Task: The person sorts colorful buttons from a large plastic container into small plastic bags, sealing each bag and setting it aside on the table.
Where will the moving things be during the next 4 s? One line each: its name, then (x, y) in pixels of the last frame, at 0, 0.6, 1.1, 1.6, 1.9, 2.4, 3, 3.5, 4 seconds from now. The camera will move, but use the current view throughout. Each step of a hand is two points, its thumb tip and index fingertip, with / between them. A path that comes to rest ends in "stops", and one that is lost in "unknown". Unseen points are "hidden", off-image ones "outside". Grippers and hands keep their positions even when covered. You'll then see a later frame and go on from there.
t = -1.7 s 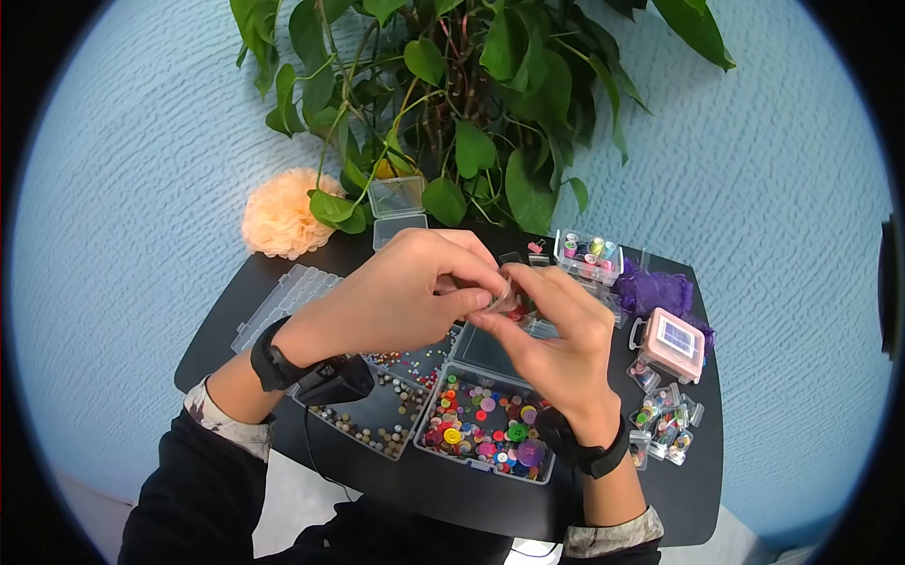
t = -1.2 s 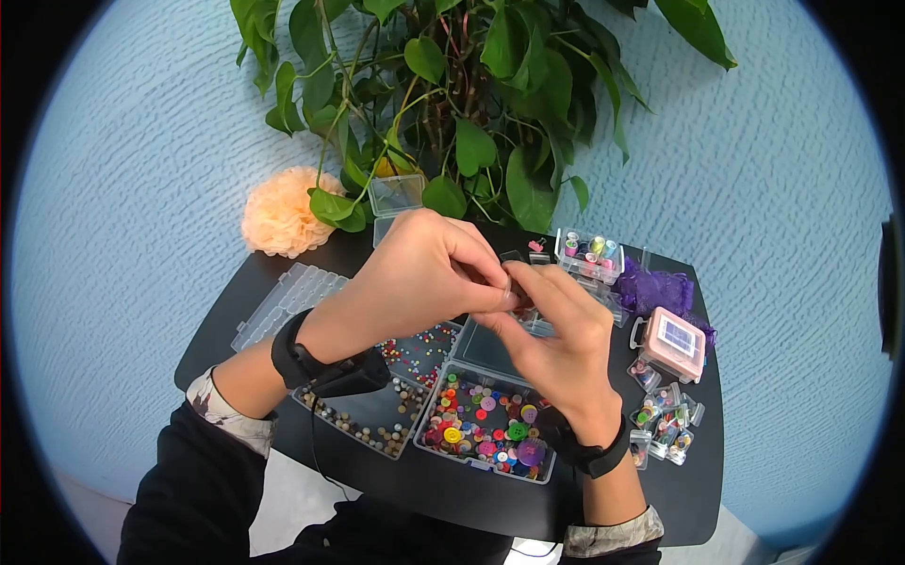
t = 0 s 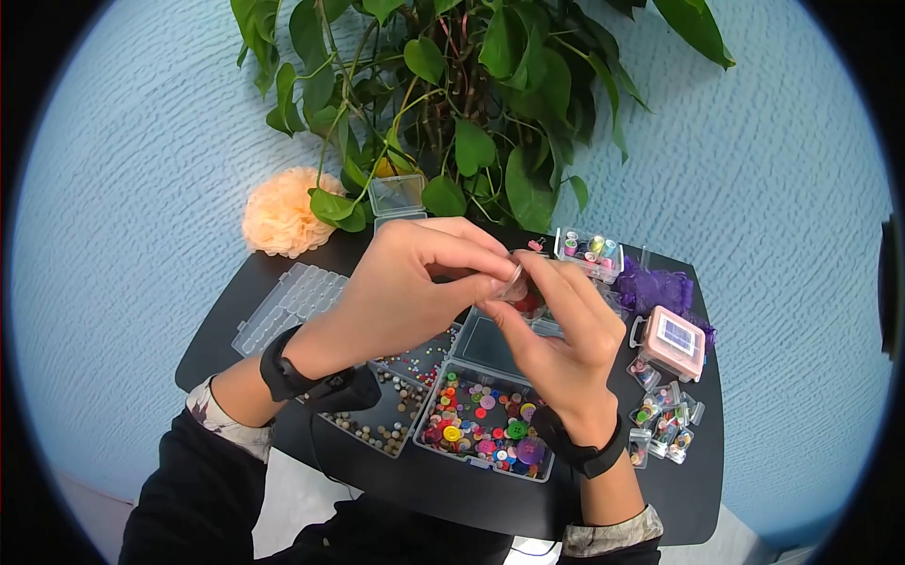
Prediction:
small clear zip bag of buttons: (519, 291) (508, 298) (504, 297) (510, 293) (524, 282) (522, 276) (509, 294) (497, 301) (490, 315)
left hand: (491, 285)/(509, 272) (489, 304)/(500, 292) (480, 286)/(491, 294) (480, 296)/(508, 293) (486, 299)/(504, 278) (501, 268)/(503, 255) (504, 287)/(506, 240) (492, 288)/(501, 250) (481, 306)/(501, 271)
right hand: (493, 297)/(522, 251) (479, 310)/(498, 260) (480, 306)/(499, 257) (488, 304)/(507, 256) (501, 294)/(526, 247) (528, 280)/(531, 254) (519, 299)/(525, 284) (509, 311)/(517, 287) (504, 320)/(502, 299)

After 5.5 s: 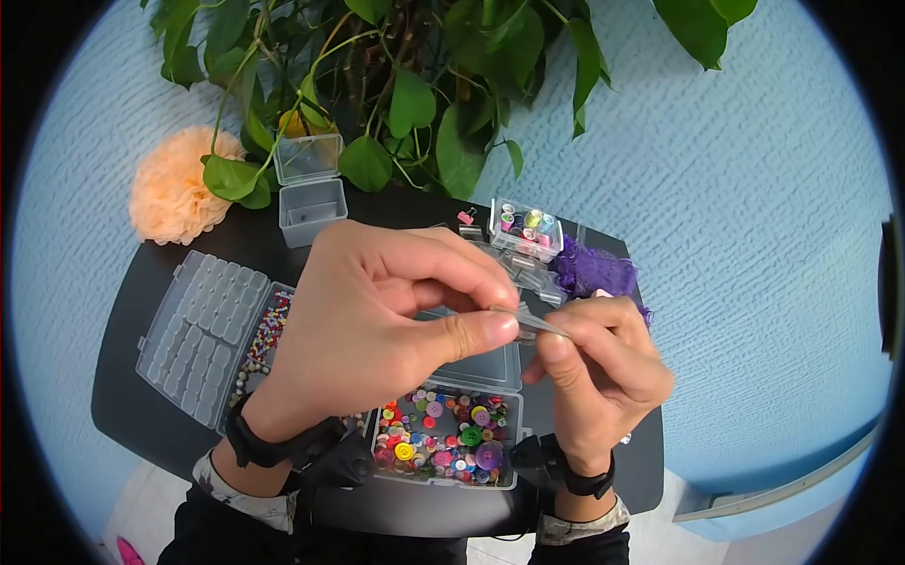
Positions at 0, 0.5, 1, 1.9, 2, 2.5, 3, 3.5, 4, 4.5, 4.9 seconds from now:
small clear zip bag of buttons: (526, 326) (522, 334) (522, 344) (528, 393) (534, 415) (613, 421) (619, 402) stops
left hand: (504, 334)/(506, 301) (501, 340)/(500, 312) (512, 347)/(500, 328) (492, 351)/(529, 349) (509, 376)/(531, 374) (452, 393)/(471, 372) (434, 370)/(450, 346) (428, 353)/(437, 330) (424, 335)/(433, 314) stops
right hand: (536, 336)/(544, 315) (527, 344)/(534, 326) (519, 351)/(523, 328) (535, 376)/(536, 361) (533, 402)/(536, 390) (625, 420)/(612, 423) (634, 407)/(625, 410) (529, 329)/(541, 306) (521, 327)/(533, 306) (519, 326)/(536, 298) (520, 331)/(530, 308)

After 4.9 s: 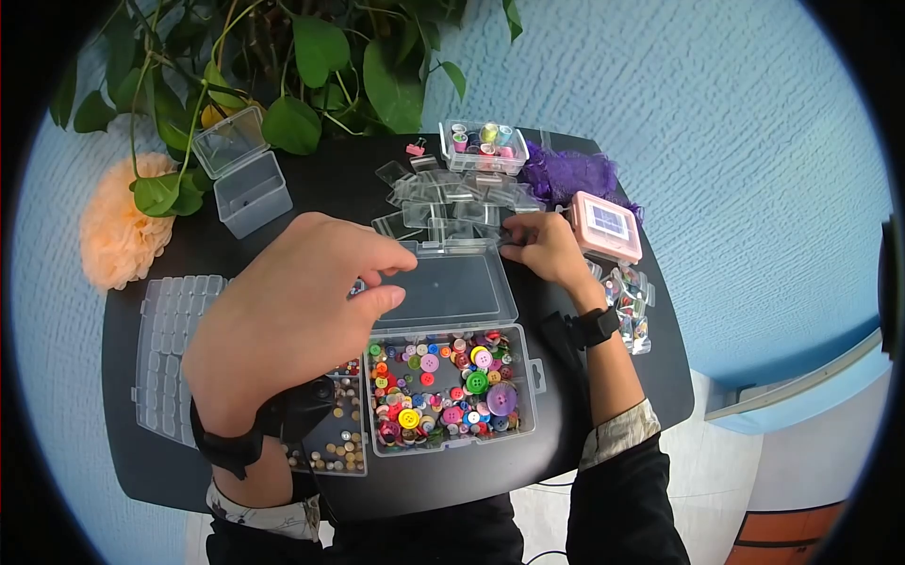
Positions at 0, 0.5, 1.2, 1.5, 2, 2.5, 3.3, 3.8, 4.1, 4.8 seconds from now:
small clear zip bag: (505, 237) (474, 232) (467, 225) (467, 222) (458, 191) (527, 198) (528, 206) (525, 213) (520, 203) (524, 202)
left hand: (381, 293)/(392, 263) (425, 249)/(448, 204) (434, 229)/(448, 206) (425, 213)/(453, 186) (423, 183)/(401, 109) (418, 192)/(413, 156) (410, 199)/(410, 169) (414, 210)/(417, 182) unknown
right hand: (503, 255)/(508, 228) (499, 213)/(495, 227) (490, 227)/(468, 204) (492, 228)/(477, 189) (506, 220)/(508, 128) (545, 178)/(541, 183) (519, 210)/(520, 195) (513, 216)/(519, 207) (519, 209)/(525, 205) (520, 207)/(539, 187)

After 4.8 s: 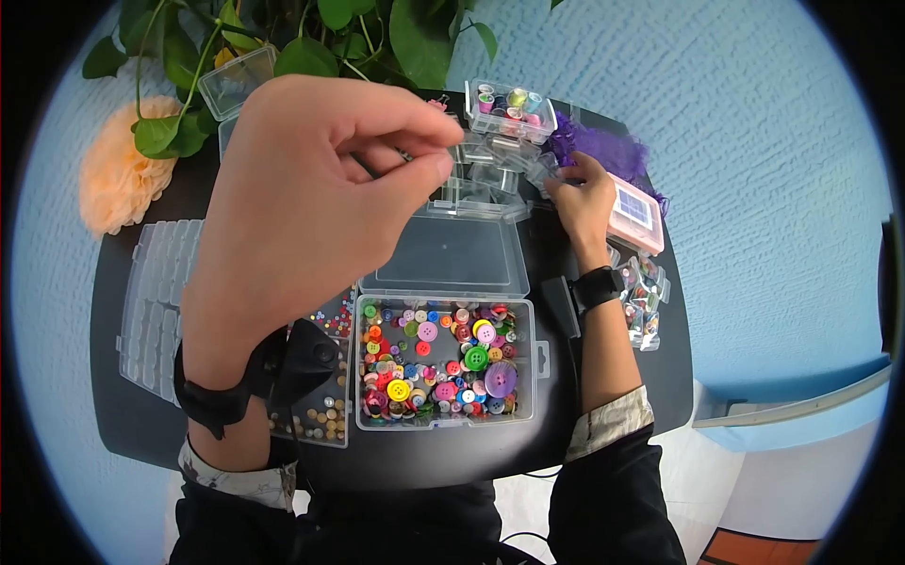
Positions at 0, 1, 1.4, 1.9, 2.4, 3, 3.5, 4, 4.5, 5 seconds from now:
small clear zip bag: (547, 174) (513, 99) (507, 102) (493, 102) (499, 121) hidden hidden hidden hidden hidden
left hand: (431, 165)/(442, 136) (460, 135)/(485, 84) (452, 138)/(461, 114) (442, 138)/(455, 108) unknown
right hand: (542, 178)/(565, 161) (541, 121)/(482, 140) (536, 113)/(529, 85) (480, 141)/(504, 117) (500, 143)/(505, 122) (483, 143)/(488, 130) (500, 140)/(508, 118) (481, 129)/(481, 109) (481, 144)/(477, 136) (483, 136)/(478, 132)

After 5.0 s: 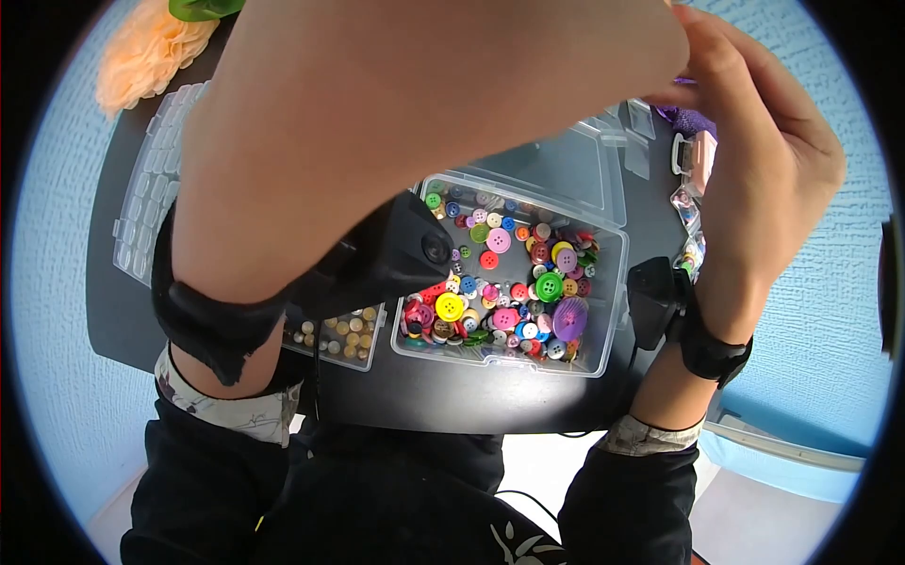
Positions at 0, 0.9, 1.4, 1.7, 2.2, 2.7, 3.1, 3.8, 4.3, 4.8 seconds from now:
small clear zip bag: hidden hidden hidden (692, 28) (674, 47) (677, 69) (699, 72) (717, 83) (698, 112) (671, 108)
left hand: (631, 102)/(638, 75) (626, 103)/(633, 76) (621, 102)/(629, 74) (616, 99)/(624, 72) (599, 91)/(608, 64) (593, 88)/(602, 63) (589, 85)/(599, 60) (586, 67)/(600, 41) (699, 126)/(700, 106) (711, 150)/(688, 125)
right hand: (683, 19)/(663, 17) (694, 42)/(672, 27) (678, 64)/(661, 44) (672, 87)/(658, 63) (649, 88)/(640, 59) (588, 98)/(585, 66) (576, 111)/(578, 73) (571, 141)/(574, 93) (724, 250)/(739, 219) (702, 238)/(714, 206)

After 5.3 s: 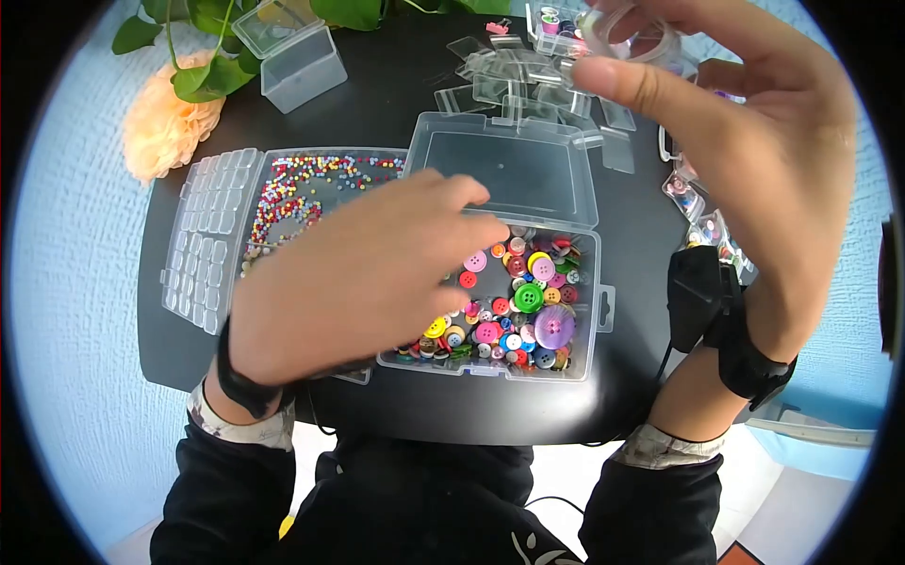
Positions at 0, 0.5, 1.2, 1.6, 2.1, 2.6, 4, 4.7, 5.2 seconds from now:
small clear zip bag: (639, 42) (623, 83) (604, 97) (527, 179) (545, 181) (543, 178) (568, 199) (550, 209) (567, 205)
handful of pink, yellow and mixed buttons: hidden (503, 288) (445, 191) (453, 124) (483, 152) (481, 155) hidden hidden hidden
pinch of green and red buttons: hidden hidden hidden hidden hidden hidden (480, 239) (535, 198) (560, 201)
left hand: (463, 281)/(495, 226) (486, 341)/(518, 277) (450, 224)/(463, 196) (470, 145)/(476, 125) (495, 177)/(494, 138) (480, 183)/(480, 153) (471, 273)/(481, 257) (516, 198)/(527, 162) (526, 185)/(566, 166)
right hand: (627, 171)/(626, 117) (642, 152)/(645, 91) (578, 152)/(578, 69) (486, 218)/(502, 137) (494, 229)/(515, 140) (495, 221)/(523, 142) (539, 231)/(557, 163) (513, 247)/(527, 168) (516, 236)/(541, 173)

